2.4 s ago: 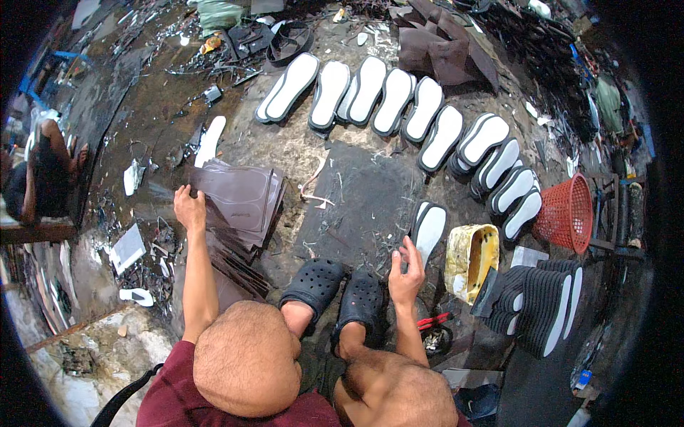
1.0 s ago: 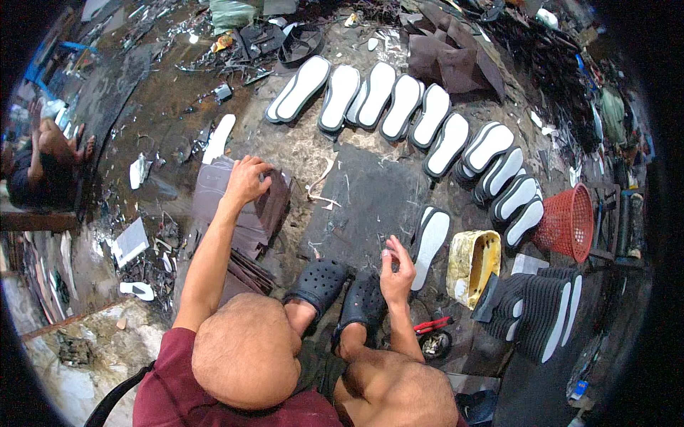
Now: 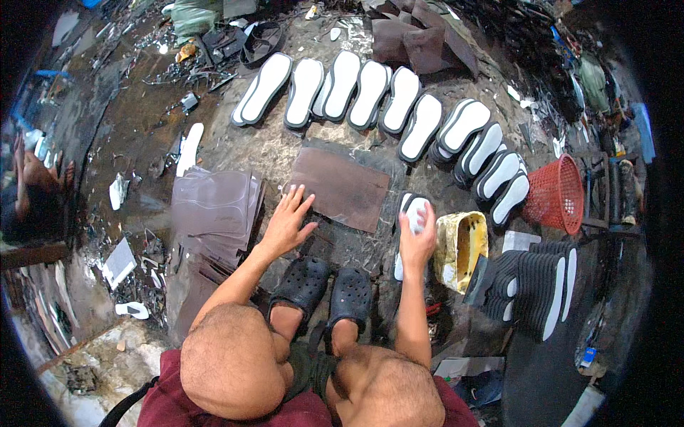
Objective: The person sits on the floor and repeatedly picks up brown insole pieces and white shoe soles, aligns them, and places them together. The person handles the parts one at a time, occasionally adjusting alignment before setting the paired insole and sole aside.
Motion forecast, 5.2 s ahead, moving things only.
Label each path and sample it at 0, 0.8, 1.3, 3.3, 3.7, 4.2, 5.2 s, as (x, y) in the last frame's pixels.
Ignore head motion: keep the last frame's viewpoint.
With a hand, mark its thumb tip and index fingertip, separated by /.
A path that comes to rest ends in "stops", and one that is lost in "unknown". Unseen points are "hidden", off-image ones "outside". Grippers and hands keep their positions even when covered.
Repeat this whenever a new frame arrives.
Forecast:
brown insole sheet: (338, 189) (348, 196) (348, 196) (369, 193) (372, 193) (348, 229) (344, 226)
white and black shoe sole: (415, 226) (332, 228) (396, 226) hidden hidden (354, 192) (349, 201)
white and black shoe sole: (403, 251) (418, 241) (427, 226) (427, 226) (427, 226) (419, 246) (408, 271)
left hand: (313, 222)/(311, 198) (331, 248)/(334, 229) (350, 256)/(346, 222) (320, 198)/(339, 206) (333, 229)/(350, 214) (293, 194)/(298, 190) (315, 231)/(297, 228)
right hand: (394, 220)/(424, 203) (399, 262)/(429, 246) (446, 226)/(456, 205) (379, 225)/(393, 204) (383, 221)/(394, 193) (408, 221)/(418, 202) (416, 227)/(434, 203)

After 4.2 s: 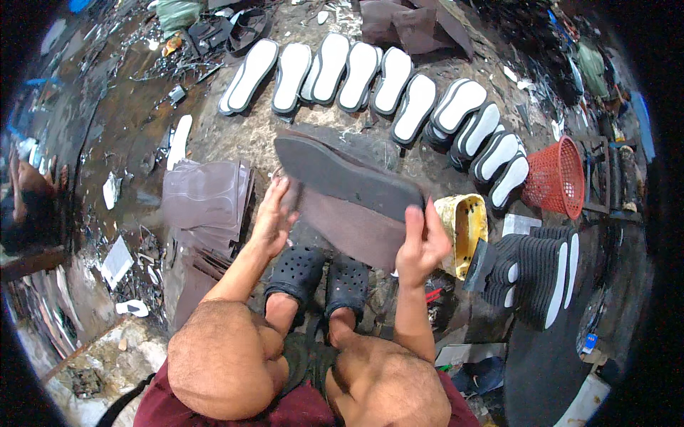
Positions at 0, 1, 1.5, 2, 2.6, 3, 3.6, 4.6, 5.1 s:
brown insole sheet: (344, 217) (343, 213) (338, 207) (338, 207) (338, 207) (343, 209) (353, 219) (377, 176) (371, 178)
white and black shoe sole: (348, 177) (343, 187) (343, 187) (343, 187) (343, 187) (343, 187) (364, 200) hidden hidden
white and black shoe sole: (420, 234) (409, 260) (371, 208) (339, 219) (339, 224) (346, 227) (358, 222) hidden hidden
left hand: (289, 181)/(294, 177) (313, 219)/(295, 216) (304, 203)/(309, 197) (294, 208)/(286, 200) (296, 209)/(292, 195) (324, 239)/(339, 223) (332, 233)/(348, 211) (354, 224)/(339, 186) (332, 194)/(343, 191)
right hand: (407, 208)/(418, 187) (418, 213)/(436, 189) (413, 226)/(438, 196) (370, 240)/(388, 222) (372, 238)/(387, 228) (372, 236)/(384, 228) (425, 222)/(426, 209) (380, 219)/(399, 188) (385, 212)/(396, 185)

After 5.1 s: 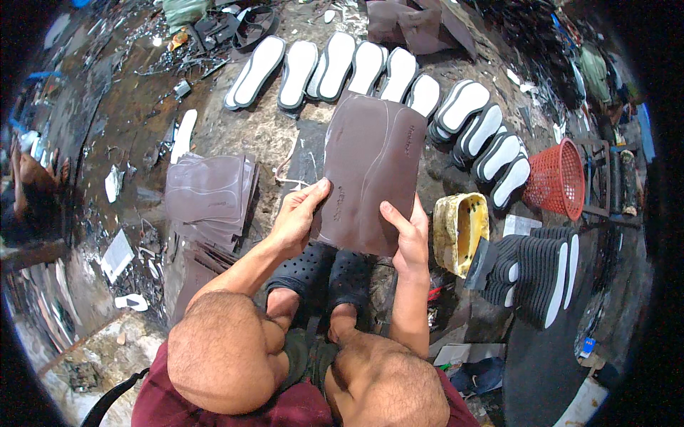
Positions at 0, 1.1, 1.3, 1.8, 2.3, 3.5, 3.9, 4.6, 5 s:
brown insole sheet: (369, 173) (424, 4) stops
brown insole sheet: (206, 189) (214, 187) (209, 187) (304, 185) (343, 194) (330, 195) (342, 202) stops
left hand: (330, 188)/(341, 185) (185, 201)/(172, 199) (171, 202)/(163, 201) (341, 226)/(326, 175) (310, 224)/(318, 200) (338, 210)/(330, 207) (356, 225)/(348, 231) (449, 128)/(423, 113) (445, 113)/(441, 119)
right hand: (383, 206)/(394, 180) (390, 162)/(399, 145) (359, 196)/(367, 179) (349, 189)/(355, 168) (436, 142)/(459, 138) (432, 126)/(459, 108) (436, 125)/(465, 109) (440, 129)/(474, 118) (454, 142)/(472, 129)

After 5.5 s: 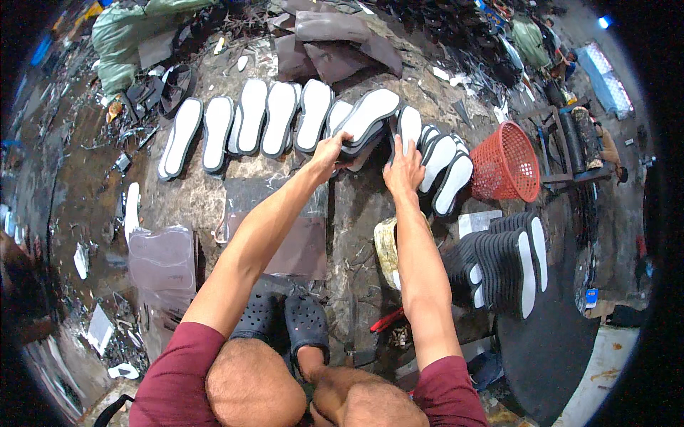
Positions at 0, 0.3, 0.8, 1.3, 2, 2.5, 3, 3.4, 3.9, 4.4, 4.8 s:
brown insole sheet: (291, 246) (291, 246) (291, 246) (291, 246) (291, 246) (291, 246) (291, 246) (291, 246) (291, 246) (282, 242) (280, 231)
white and black shoe sole: (366, 117) (350, 119) (301, 139) (283, 182) (216, 254) (237, 237) (135, 239) (148, 260) stops
white and black shoe sole: hidden hidden hidden hidden hidden (279, 229) (360, 256) (359, 258) (368, 271) (327, 231) (342, 218)
white and black shoe sole: hidden hidden hidden hidden (238, 226) (250, 235) (148, 230) (148, 238) stops
white and black shoe sole: hidden hidden hidden hidden hidden (265, 232) (338, 273) (332, 273) (322, 273) stops
left hand: (347, 133)/(349, 142) (330, 137)/(332, 145) (279, 175)/(283, 174) (294, 257)/(257, 216) (228, 254)/(231, 237) (265, 251)/(242, 229) (159, 252)/(143, 235) (209, 252)/(200, 237) (312, 300)/(313, 287) (256, 274)/(258, 254) (250, 235)/(251, 239)
right hand: (391, 162)/(401, 134) (390, 161)/(400, 137) (387, 150)/(397, 136) (263, 219)/(316, 174) (263, 250)/(270, 226) (271, 260)/(289, 230) (369, 267)/(379, 250) (351, 288)/(379, 264) (351, 292)/(367, 265) (377, 239)/(397, 222) (391, 237)/(408, 222)

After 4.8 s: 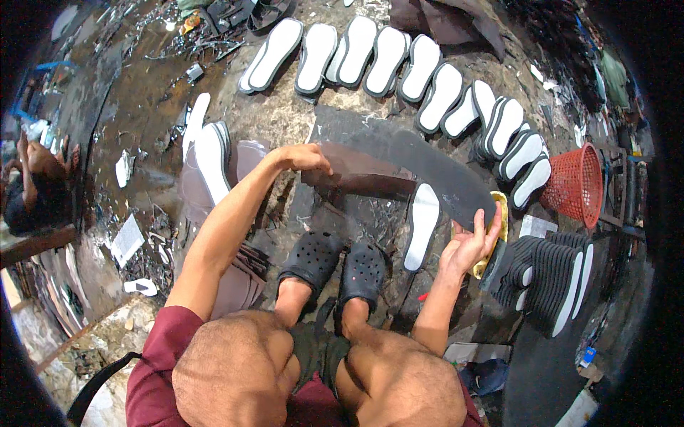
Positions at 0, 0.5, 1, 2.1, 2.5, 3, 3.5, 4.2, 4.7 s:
brown insole sheet: (358, 173) (358, 176) (358, 176) (363, 211) (371, 171) (366, 180) (354, 177) (368, 175) (353, 175)
white and black shoe sole: (212, 165) (212, 165) (212, 165) (212, 165) (212, 165) (212, 165) (204, 163) (454, 183) (401, 166)
white and black shoe sole: (440, 176) (357, 200) (353, 201) hidden hidden (362, 147) (356, 148) (357, 143) (350, 155)
left hand: (331, 168)/(328, 173) (306, 188)/(303, 186) (307, 190)/(301, 187) (321, 193)/(334, 196) (343, 205)/(347, 195) (330, 193)/(337, 174) (224, 187)/(183, 175) (340, 172)/(341, 168) (327, 142)/(335, 149)
right hand: (480, 210)/(497, 201) (391, 209)/(407, 195) (388, 209)/(402, 198) (420, 194)/(421, 170) (411, 162)/(425, 148) (395, 198)/(402, 187) (395, 196)/(413, 177) (504, 198)/(519, 188) (459, 176)/(470, 164)

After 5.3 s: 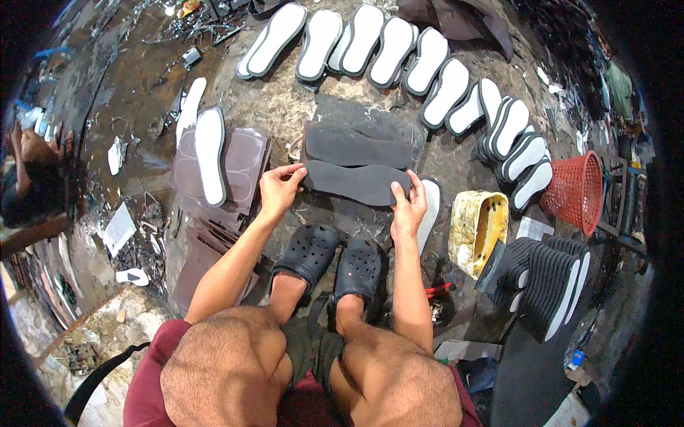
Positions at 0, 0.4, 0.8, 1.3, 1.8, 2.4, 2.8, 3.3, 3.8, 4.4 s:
brown insole sheet: (357, 164) (357, 164) (357, 164) (370, 180) (399, 194) (413, 143) (401, 148) (424, 112) outside outside
white and black shoe sole: (356, 183) (355, 181) (361, 181) (369, 177) hidden hidden hidden hidden hidden hidden
white and black shoe sole: (357, 146) (357, 146) (357, 146) (382, 159) hidden hidden hidden hidden hidden hidden
white and black shoe sole: (211, 156) (211, 156) (211, 156) (211, 156) (211, 156) (211, 156) (211, 156) (205, 151) (343, 177) (440, 213)
left hand: (305, 170)/(302, 166) (301, 168)/(297, 161) (342, 198)/(354, 185) (350, 196)/(362, 177) (326, 208)/(341, 164) (363, 179)/(355, 143) (360, 173)/(364, 161) (250, 144)/(231, 129) (329, 205)/(312, 154) (191, 156)/(181, 155)
right hand: (393, 184)/(407, 171) (389, 180)/(403, 169) (389, 182)/(406, 172) (433, 198)/(445, 176) (452, 164)/(442, 155) (398, 197)/(423, 164) (404, 198)/(423, 164) (456, 138)/(457, 120) (336, 180)/(366, 153) (428, 214)/(446, 202)

